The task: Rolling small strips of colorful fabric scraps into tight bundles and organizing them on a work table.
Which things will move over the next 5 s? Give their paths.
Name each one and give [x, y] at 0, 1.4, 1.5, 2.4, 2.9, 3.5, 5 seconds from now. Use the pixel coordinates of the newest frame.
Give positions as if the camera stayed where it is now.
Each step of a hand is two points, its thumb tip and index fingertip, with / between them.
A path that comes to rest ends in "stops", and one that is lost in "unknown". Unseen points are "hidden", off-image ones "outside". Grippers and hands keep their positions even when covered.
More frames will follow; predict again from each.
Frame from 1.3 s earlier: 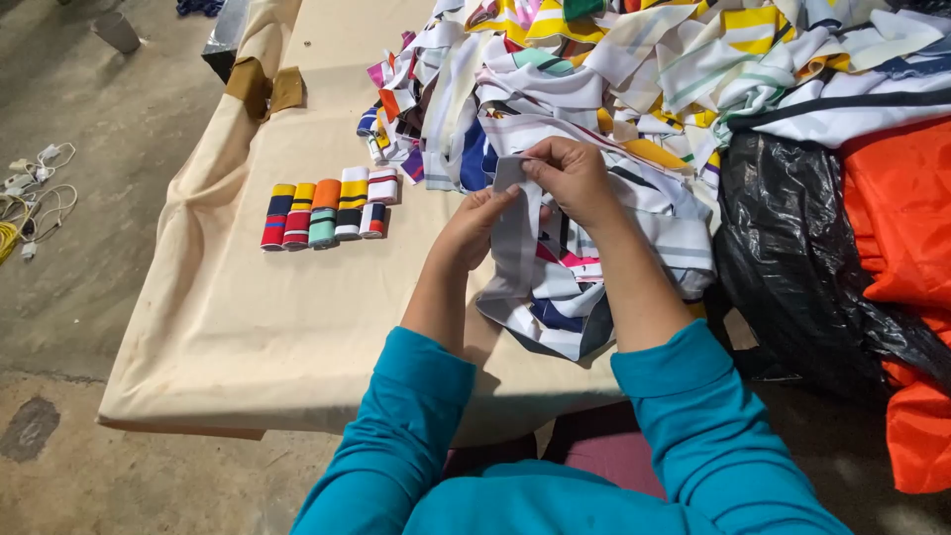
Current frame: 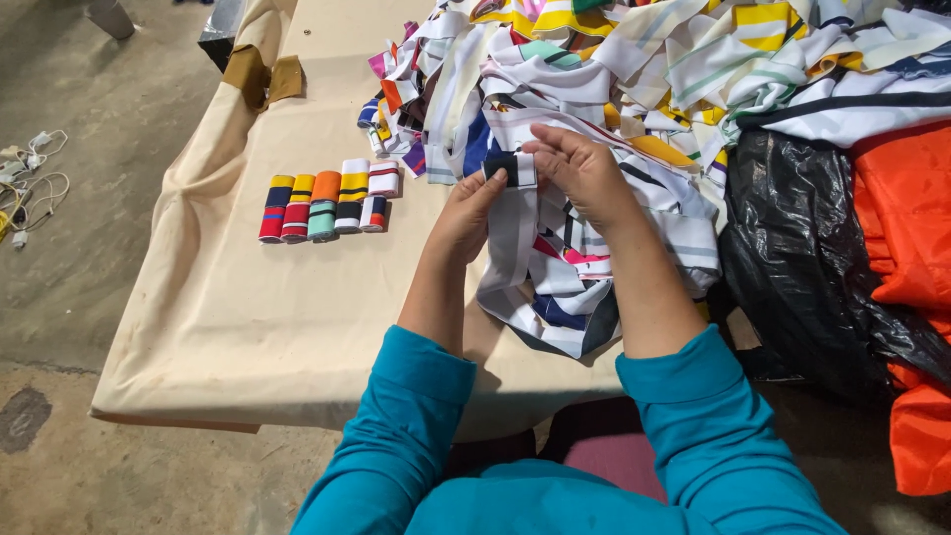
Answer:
left hand: [507, 168]/[517, 174] [496, 172]/[508, 181] [492, 169]/[507, 178] [496, 198]/[511, 152] [496, 201]/[494, 147] [506, 193]/[488, 124] [538, 182]/[536, 201]
right hand: [533, 156]/[531, 128] [520, 187]/[512, 176] [520, 186]/[510, 175] [521, 181]/[513, 170] [525, 187]/[513, 174] [536, 148]/[530, 127] [533, 169]/[534, 158]

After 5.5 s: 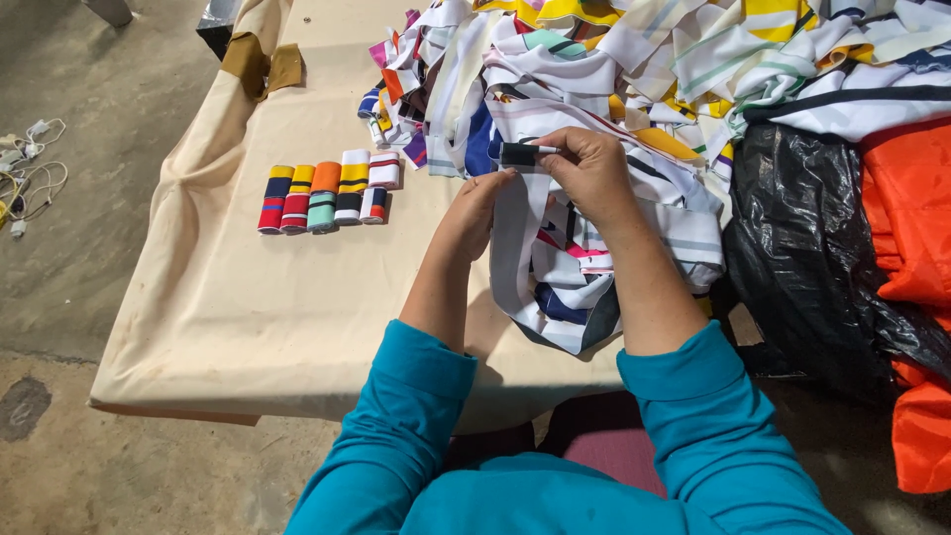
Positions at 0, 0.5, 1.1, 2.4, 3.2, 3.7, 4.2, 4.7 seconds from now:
black and white fabric strip: [513, 230] [510, 230] [513, 231] [517, 223] [517, 223] [523, 224] [534, 197] [551, 183]
left hand: [516, 167]/[518, 186] [489, 163]/[504, 178] [514, 179]/[520, 178] [506, 166]/[518, 182] [518, 175]/[525, 175] [519, 174]/[508, 118] [506, 233]/[522, 205] [499, 160]/[511, 189]
right hand: [537, 157]/[532, 141] [536, 177]/[518, 164] [546, 160]/[519, 146] [530, 153]/[525, 144] [551, 163]/[521, 148] [533, 161]/[530, 159] [585, 118]/[581, 116] [580, 120]/[575, 119]

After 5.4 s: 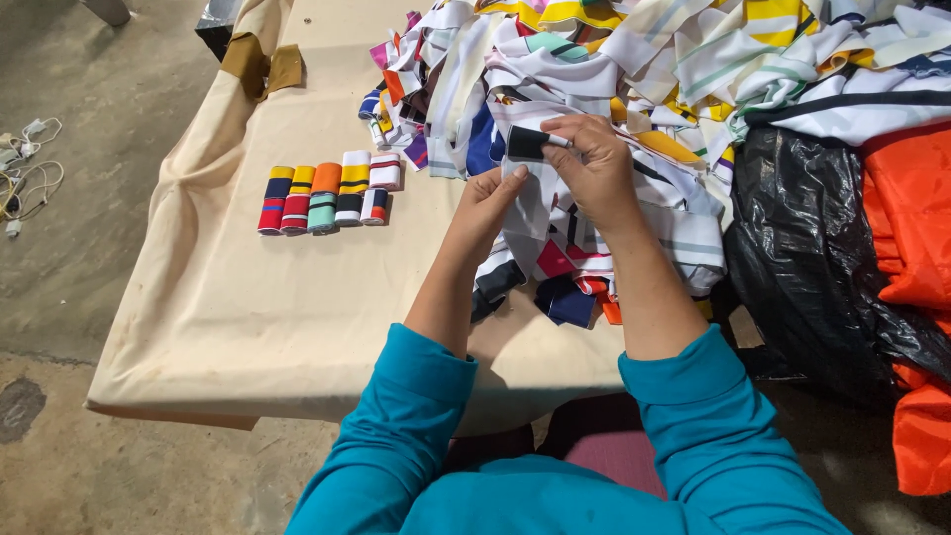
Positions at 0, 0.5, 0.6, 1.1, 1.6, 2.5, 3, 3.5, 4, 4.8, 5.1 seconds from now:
left hand: [525, 168]/[538, 183] [493, 165]/[508, 181] [493, 148]/[517, 171] [522, 168]/[530, 170] [530, 176]/[536, 156] [492, 162]/[519, 172] [521, 176]/[528, 162] [535, 178]/[529, 142] [519, 173]/[530, 172] [519, 170]/[528, 163] [524, 175]/[523, 131]
right hand: [540, 143]/[541, 141] [534, 172]/[525, 156] [535, 173]/[521, 155] [552, 147]/[540, 109] [535, 153]/[534, 149] [537, 178]/[526, 166] [552, 144]/[546, 113] [536, 151]/[537, 147] [528, 154]/[532, 141] [558, 136]/[543, 117] [536, 151]/[525, 164]

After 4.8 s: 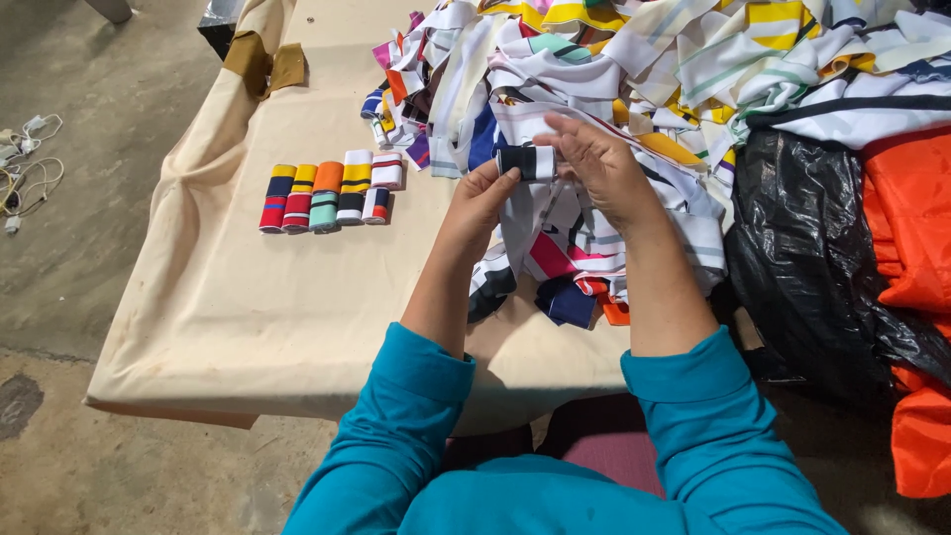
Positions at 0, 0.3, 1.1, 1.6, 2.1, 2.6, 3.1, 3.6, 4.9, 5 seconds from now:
black and white fabric strip: [520, 201] [526, 201] [536, 192] [518, 195] [511, 198] [514, 195] [524, 192] [535, 176] [514, 198] [514, 198]
left hand: [522, 170]/[531, 163] [527, 175]/[527, 131] [530, 180]/[537, 170] [509, 165]/[526, 172] [511, 158]/[526, 166] [520, 167]/[525, 147] [517, 167]/[530, 159] [541, 196]/[548, 186] [515, 164]/[528, 179] [518, 171]/[522, 182]
right hand: [562, 136]/[547, 117] [539, 151]/[528, 165] [556, 124]/[536, 134] [541, 152]/[531, 146] [545, 174]/[522, 150] [530, 166]/[525, 151] [534, 163]/[534, 143] [558, 133]/[559, 129] [547, 169]/[522, 154] [550, 168]/[520, 153]

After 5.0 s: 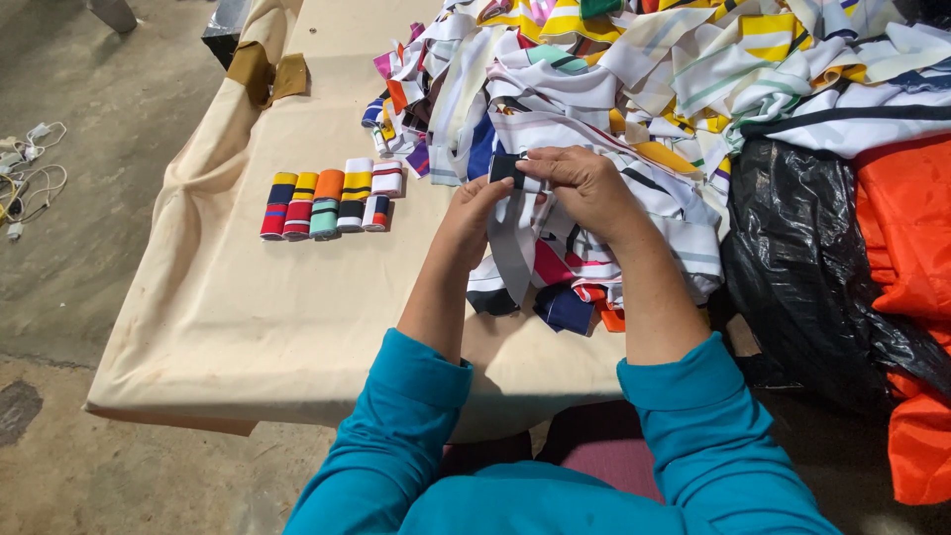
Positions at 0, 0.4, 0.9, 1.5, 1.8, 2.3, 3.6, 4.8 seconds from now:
black and white fabric strip: [513, 205] [517, 200] [526, 195] [516, 199] [513, 199] [516, 194] [511, 197] [523, 183]
left hand: [517, 178]/[520, 189] [519, 175]/[527, 175] [514, 190]/[523, 193] [506, 179]/[519, 182] [493, 159]/[520, 165] [518, 182]/[525, 180] [491, 163]/[520, 172] [514, 181]/[523, 188]
right hand: [548, 175]/[519, 161] [537, 171]/[530, 166] [532, 161]/[533, 152] [529, 174]/[525, 157] [543, 178]/[522, 162] [536, 170]/[528, 161] [541, 177]/[519, 162] [532, 159]/[539, 174]

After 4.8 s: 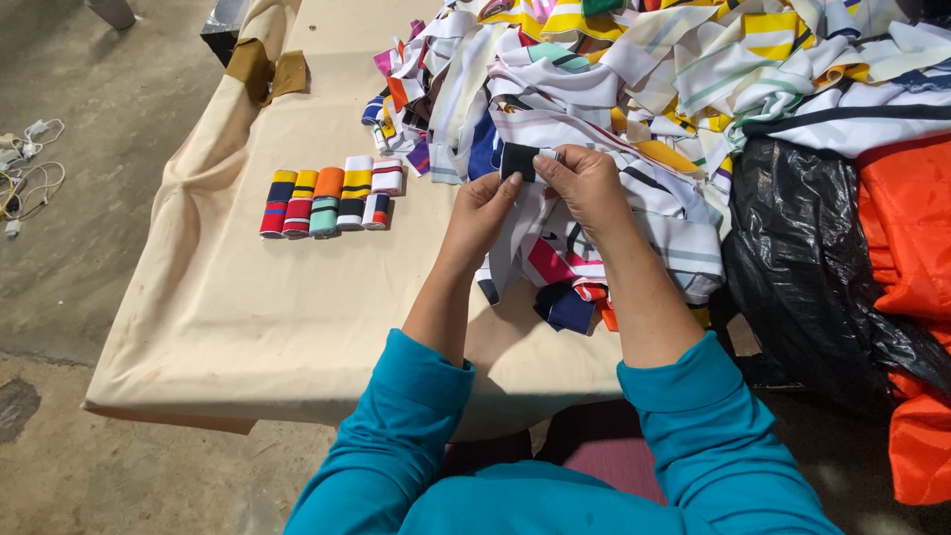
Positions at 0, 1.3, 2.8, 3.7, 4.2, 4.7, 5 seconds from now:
black and white fabric strip: [523, 181] [511, 193] [522, 174] [518, 168] [527, 159] [520, 190] [518, 189]
left hand: [514, 180]/[523, 187] [516, 179]/[520, 183] [514, 182]/[529, 188] [518, 178]/[526, 167] [525, 186]/[534, 177] [510, 212]/[550, 214] [541, 199]/[544, 187]
right hand: [533, 158]/[539, 173] [550, 171]/[516, 154] [530, 166]/[526, 152] [530, 166]/[527, 135] [531, 155]/[536, 143] [534, 152]/[539, 137] [527, 157]/[532, 144]

